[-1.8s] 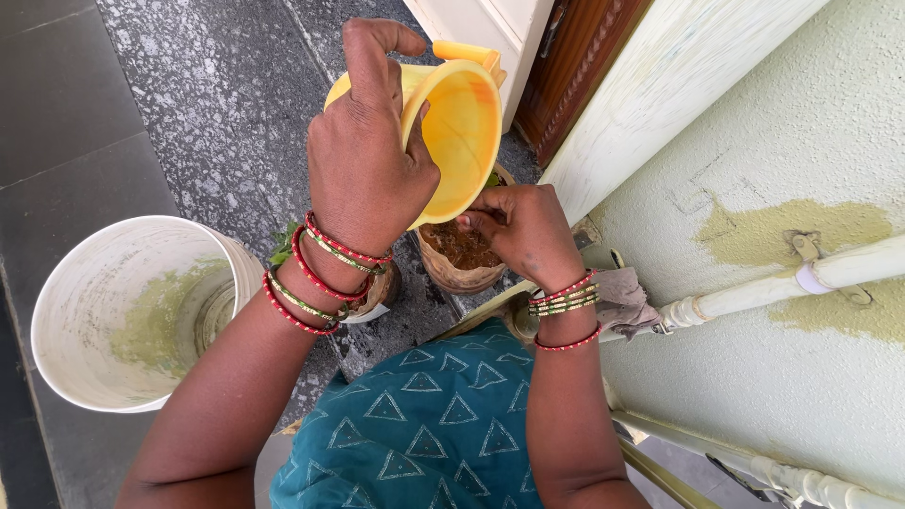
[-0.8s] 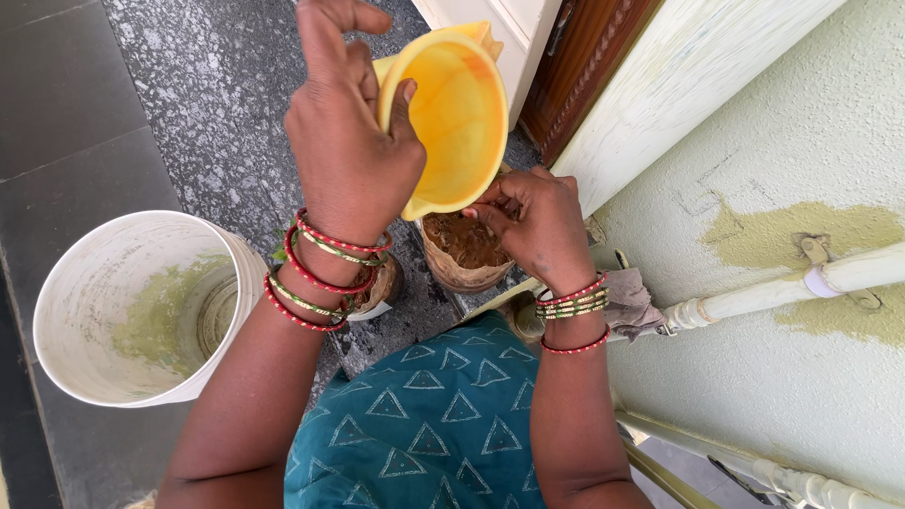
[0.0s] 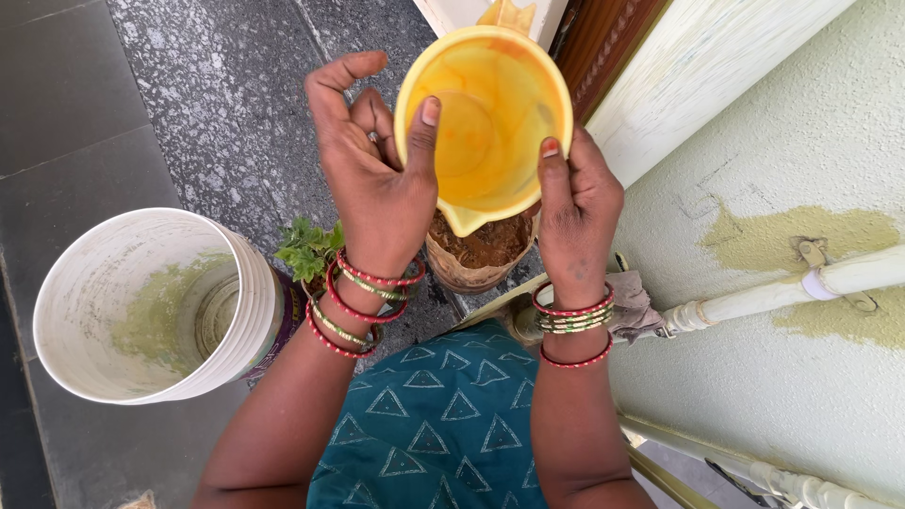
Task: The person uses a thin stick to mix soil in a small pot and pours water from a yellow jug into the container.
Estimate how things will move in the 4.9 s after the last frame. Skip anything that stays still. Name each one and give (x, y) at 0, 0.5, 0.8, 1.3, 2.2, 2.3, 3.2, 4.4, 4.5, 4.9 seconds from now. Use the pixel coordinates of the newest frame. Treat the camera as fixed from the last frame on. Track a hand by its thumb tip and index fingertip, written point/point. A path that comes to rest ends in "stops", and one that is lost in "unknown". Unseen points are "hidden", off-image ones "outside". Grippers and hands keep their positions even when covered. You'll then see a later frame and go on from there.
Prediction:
yellow plastic jug: (484, 123) (527, 91) (516, 96) (516, 97) (522, 98) (519, 98) (77, 323) (222, 305) stops
thin dark metal stick with looped end: hidden (547, 254) (547, 254) (547, 254) (547, 254) (547, 254) (547, 254) (547, 254) (547, 254) (530, 278)
left hand: (427, 99)/(377, 69) (468, 236)/(469, 234) (474, 228)/(479, 225) (482, 225)/(474, 220) (470, 216)/(455, 210) (449, 203)/(432, 183) (103, 361)/(73, 363) (389, 228)/(395, 213) (419, 242)/(420, 221) (424, 243)/(425, 219)
right hand: (548, 136)/(537, 112) (582, 130)/(604, 85) (571, 132)/(592, 90) (570, 132)/(593, 92) (579, 132)/(594, 90) (578, 136)/(588, 94) (305, 300)/(296, 263) (600, 193)/(596, 208) (596, 223)/(592, 234) (551, 275)/(562, 265)

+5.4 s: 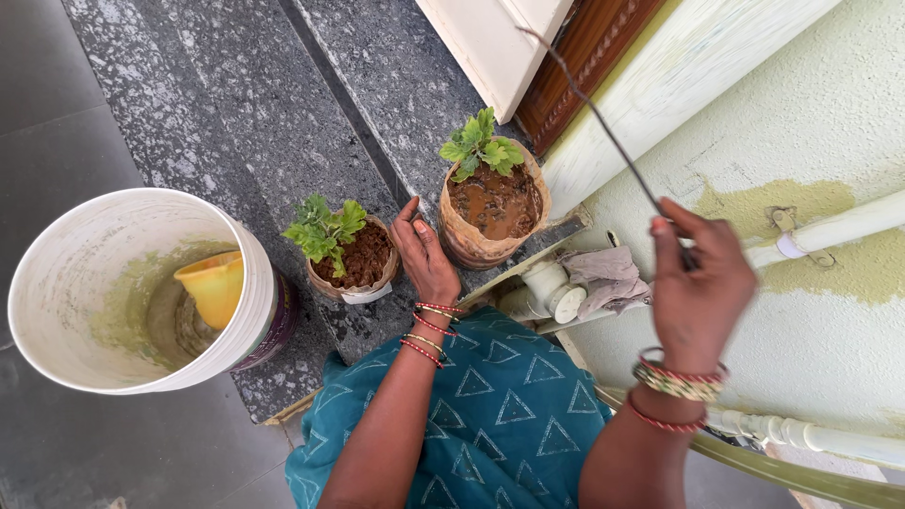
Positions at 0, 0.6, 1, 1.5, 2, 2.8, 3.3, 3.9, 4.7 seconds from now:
thin dark metal stick with looped end: (611, 137) (750, 355) hidden (502, 79) (544, 99) (447, 79) (517, 134) (549, 127) (471, 103)
left hand: (418, 221)/(418, 201) (410, 224)/(414, 203) (415, 222)/(427, 208) (419, 215)/(436, 213) stops
right hand: (655, 222)/(666, 201) (717, 354)/(735, 323) (644, 153)/(651, 141) (576, 162)/(571, 157) (606, 155)/(589, 158) (559, 161)/(543, 178) (547, 162)/(527, 183) (627, 180)/(590, 188) (582, 154)/(553, 168)

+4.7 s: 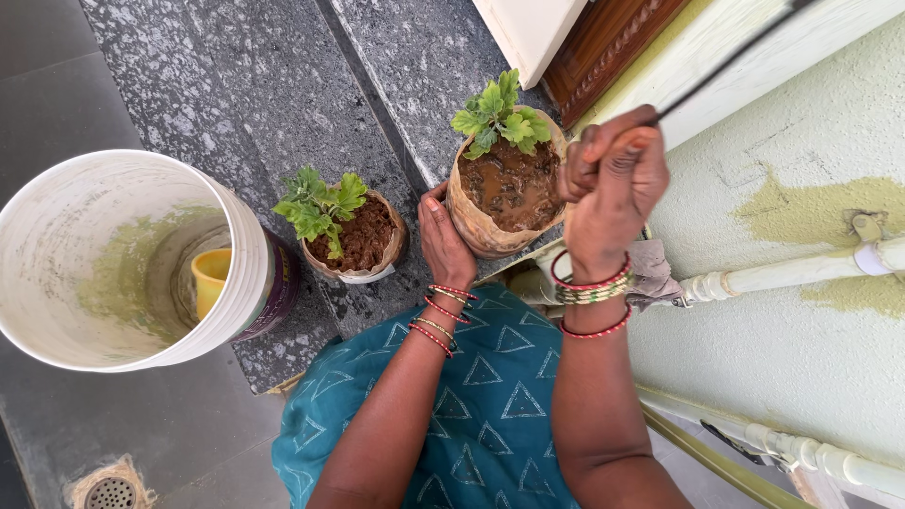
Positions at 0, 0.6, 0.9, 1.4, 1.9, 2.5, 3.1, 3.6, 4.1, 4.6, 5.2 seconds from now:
thin dark metal stick with looped end: (658, 117) (582, 109) (551, 142) (508, 135) (455, 133) (420, 154) (402, 171) (399, 179) (540, 124) (626, 128) (681, 114)
left hand: (432, 198)/(451, 187) (429, 199)/(449, 187) (428, 198)/(449, 186) (432, 196)/(450, 186) (435, 198)/(451, 190) (465, 207)/(446, 184) (452, 208)/(442, 185) (450, 213)/(451, 205) (434, 197)/(451, 187) stops
right hand: (639, 139)/(598, 153) (582, 144)/(547, 175) (551, 156)/(525, 192) (492, 181)/(478, 208) (452, 191)/(445, 188) (436, 205)/(434, 184) (430, 215)/(429, 185) (422, 218)/(426, 199) (518, 167)/(496, 184) (586, 165)/(554, 172) (658, 142)/(606, 164)

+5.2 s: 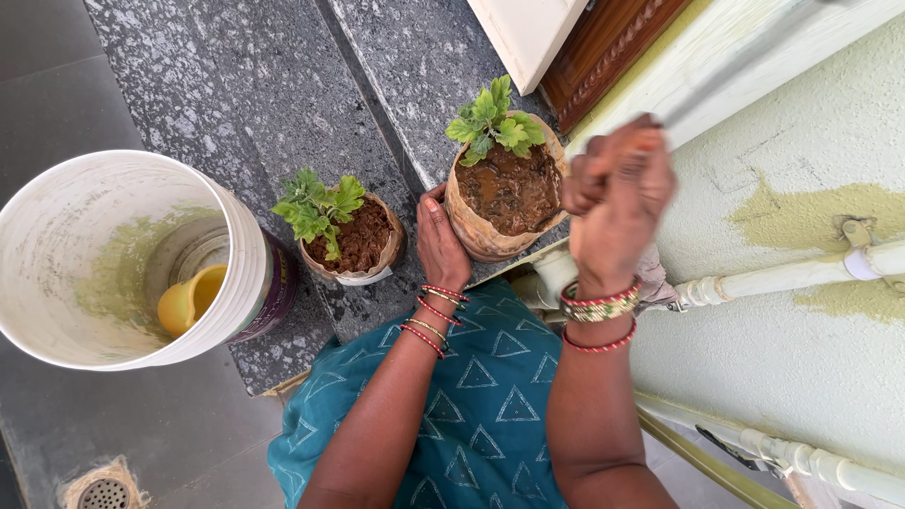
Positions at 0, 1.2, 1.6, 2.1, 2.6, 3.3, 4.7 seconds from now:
thin dark metal stick with looped end: (670, 119) (741, 174) (601, 99) (690, 121) (741, 196) (772, 237) (635, 117)
right hand: (648, 146)/(599, 168) (737, 186)/(683, 177) (595, 117)/(562, 138) (681, 141)/(647, 134) (791, 216)/(698, 223) (875, 273)/(791, 240) (608, 133)/(597, 131)

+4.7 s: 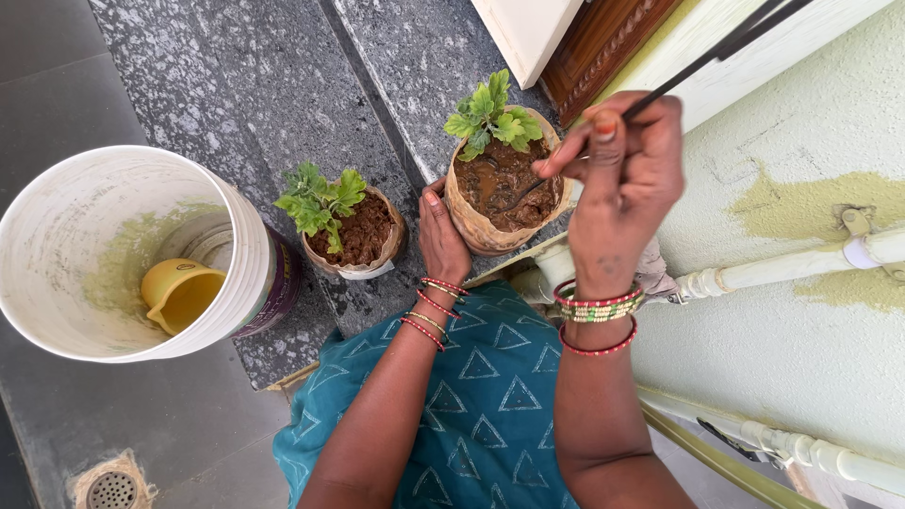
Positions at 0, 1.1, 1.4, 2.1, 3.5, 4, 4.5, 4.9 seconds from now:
thin dark metal stick with looped end: (636, 107) (687, 136) (637, 116) (538, 129) (661, 209) (751, 239) (746, 236) (747, 223)
left hand: (430, 194)/(451, 184) (432, 196)/(451, 186) (432, 196)/(451, 186) (433, 197)/(452, 186) (539, 248)/(451, 180) stops
right hand: (609, 123)/(598, 122) (695, 154)/(639, 151) (615, 137)/(580, 154) (529, 146)/(503, 159) (643, 224)/(587, 232) (808, 275)/(722, 251) (873, 286)/(762, 254) (839, 259)/(734, 240)

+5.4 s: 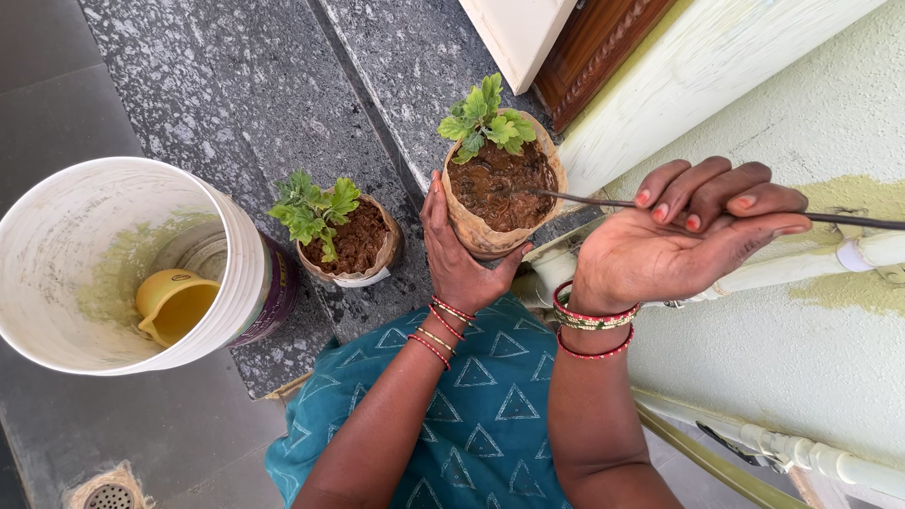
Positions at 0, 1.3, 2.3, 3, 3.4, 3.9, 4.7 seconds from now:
thin dark metal stick with looped end: (721, 212) (671, 124) (677, 130) (634, 118) (598, 112) (642, 113) (650, 117)
right hand: (785, 226)/(719, 209) (618, 132)/(598, 140) (616, 137)/(590, 148) (573, 136)/(553, 152) (550, 131)/(532, 156) (600, 119)/(572, 129) (617, 127)/(593, 145)

